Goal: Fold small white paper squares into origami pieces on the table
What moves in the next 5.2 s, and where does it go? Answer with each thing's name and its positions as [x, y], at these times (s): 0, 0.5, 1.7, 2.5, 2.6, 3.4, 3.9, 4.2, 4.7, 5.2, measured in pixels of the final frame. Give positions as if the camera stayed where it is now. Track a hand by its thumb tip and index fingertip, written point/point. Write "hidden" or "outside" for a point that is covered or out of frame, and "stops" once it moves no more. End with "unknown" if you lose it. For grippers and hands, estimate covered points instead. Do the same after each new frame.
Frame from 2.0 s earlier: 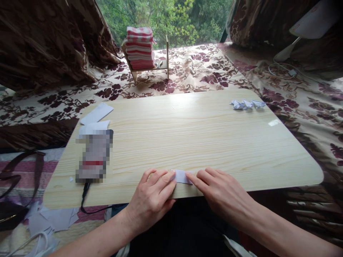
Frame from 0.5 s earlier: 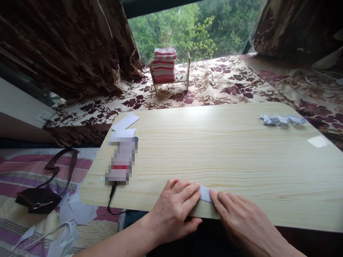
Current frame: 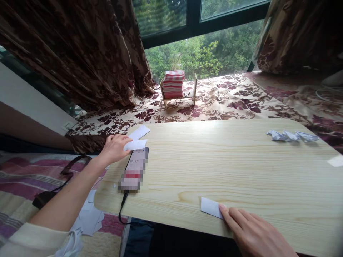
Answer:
white origami paper: [212, 208] [212, 208] [222, 227] [214, 231] [215, 235] [212, 220] [218, 214] [213, 215] [214, 215] [213, 211]
flat white paper slip: [136, 145] [139, 139] [132, 147] stops
left hand: [132, 144]/[131, 141] [143, 145]/[143, 141] [215, 232]/[222, 223] [210, 242]/[216, 234] [207, 241]/[214, 236] [208, 220]/[208, 217] [210, 209]/[208, 218] [212, 212]/[212, 218] [215, 213]/[215, 219] [212, 209]/[212, 210]
right hand: [245, 228]/[219, 210] [241, 222]/[219, 207] [251, 237]/[239, 236] [231, 246]/[218, 235] [230, 248]/[220, 241] [220, 215]/[218, 218] [234, 210]/[228, 212] [220, 213]/[215, 212] [220, 211]/[212, 210] [222, 208]/[213, 206]

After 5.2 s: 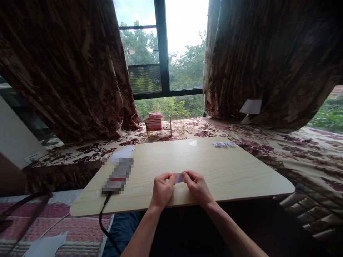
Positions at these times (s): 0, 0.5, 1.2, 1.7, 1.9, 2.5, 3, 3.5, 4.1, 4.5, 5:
white origami paper: [178, 178] [178, 178] [178, 177] [172, 177] [174, 178] [174, 179] [174, 179] [177, 179] [182, 171] [184, 169] [185, 167]
left hand: [177, 174]/[179, 179] [173, 173]/[176, 181] [177, 174]/[179, 179] [166, 172]/[168, 181] [169, 173]/[170, 181] [169, 172]/[169, 183] [171, 173]/[171, 183] [174, 174]/[174, 184] [180, 172]/[176, 173] [184, 170]/[176, 164] [186, 168]/[178, 162]
right hand: [183, 173]/[179, 178] [181, 173]/[181, 180] [179, 175]/[179, 179] [184, 176]/[184, 167] [179, 184]/[175, 173] [179, 186]/[175, 175] [180, 183]/[176, 177] [183, 179]/[178, 176] [187, 171]/[184, 176] [188, 170]/[185, 172] [188, 170]/[185, 171]

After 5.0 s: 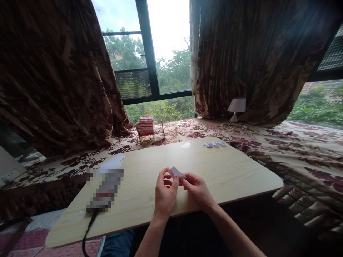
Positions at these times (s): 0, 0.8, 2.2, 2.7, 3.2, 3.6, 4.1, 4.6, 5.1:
white origami paper: [176, 174] [175, 176] [172, 209] [174, 214] stops
left hand: [177, 176]/[169, 169] [176, 182]/[165, 170] [169, 200]/[172, 211] [166, 224]/[171, 207] [162, 221]/[171, 209] [161, 222]/[171, 208] [163, 219]/[170, 205] [163, 216]/[171, 207] [160, 221]/[169, 207]
right hand: [179, 178]/[176, 179] [183, 174]/[181, 176] [179, 196]/[175, 190] [177, 196]/[171, 199] [176, 199]/[173, 202] [170, 202]/[173, 206] [174, 206]/[174, 206] [178, 212]/[176, 212] [177, 205]/[178, 209]

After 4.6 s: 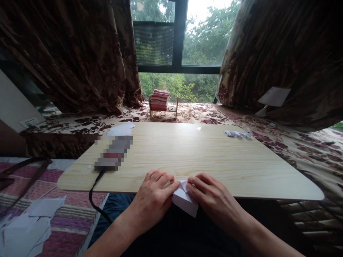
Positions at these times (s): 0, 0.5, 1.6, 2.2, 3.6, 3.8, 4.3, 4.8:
white origami paper: [185, 198] [185, 196] [184, 184] [188, 188] [184, 190] [183, 190] [181, 190] [182, 183]
left hand: [172, 192]/[182, 186] [168, 196]/[180, 186] [188, 208]/[191, 191] [180, 197]/[188, 189] [180, 202]/[185, 186] [180, 203]/[185, 187] [176, 199]/[184, 185] [184, 193]/[184, 179]
right hand: [189, 192]/[186, 191] [190, 185]/[189, 189] [191, 174]/[189, 179] [192, 175]/[188, 177] [192, 189]/[186, 191] [191, 190]/[185, 192] [190, 193]/[183, 195] [190, 185]/[183, 186]

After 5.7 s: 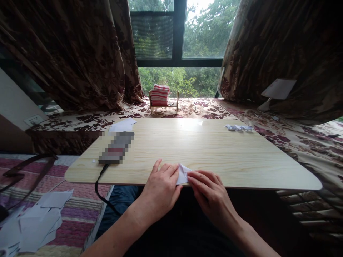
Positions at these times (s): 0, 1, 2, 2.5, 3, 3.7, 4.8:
left hand: [181, 185]/[185, 171] [180, 184]/[184, 172] [179, 184]/[187, 176] [183, 175]/[188, 170] [179, 171]/[186, 170] stops
right hand: [195, 186]/[184, 177] [189, 185]/[179, 179] [194, 185]/[185, 181] [196, 186]/[184, 181] [196, 187]/[185, 181] [193, 174]/[188, 175] [195, 180]/[189, 181]

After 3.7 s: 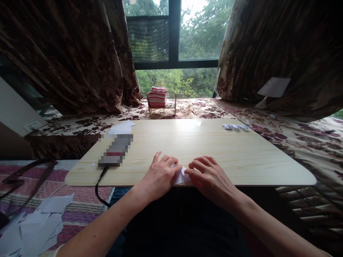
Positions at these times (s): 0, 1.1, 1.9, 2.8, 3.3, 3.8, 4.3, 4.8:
white origami paper: [182, 176] [183, 177] [184, 177] [185, 176] [179, 178] [189, 177] [203, 186] [204, 203]
left hand: [176, 172]/[184, 168] [177, 172]/[185, 170] [179, 172]/[184, 172] [177, 177]/[186, 171] [184, 166]/[182, 165] [187, 166]/[189, 165] [196, 173]/[199, 177] [195, 185]/[197, 197]
right hand: [190, 174]/[186, 175] [194, 180]/[188, 181] [196, 178]/[192, 176] [199, 183]/[189, 174] [198, 180]/[189, 175] [212, 161]/[203, 151] [203, 168]/[200, 175] [201, 161]/[201, 168]

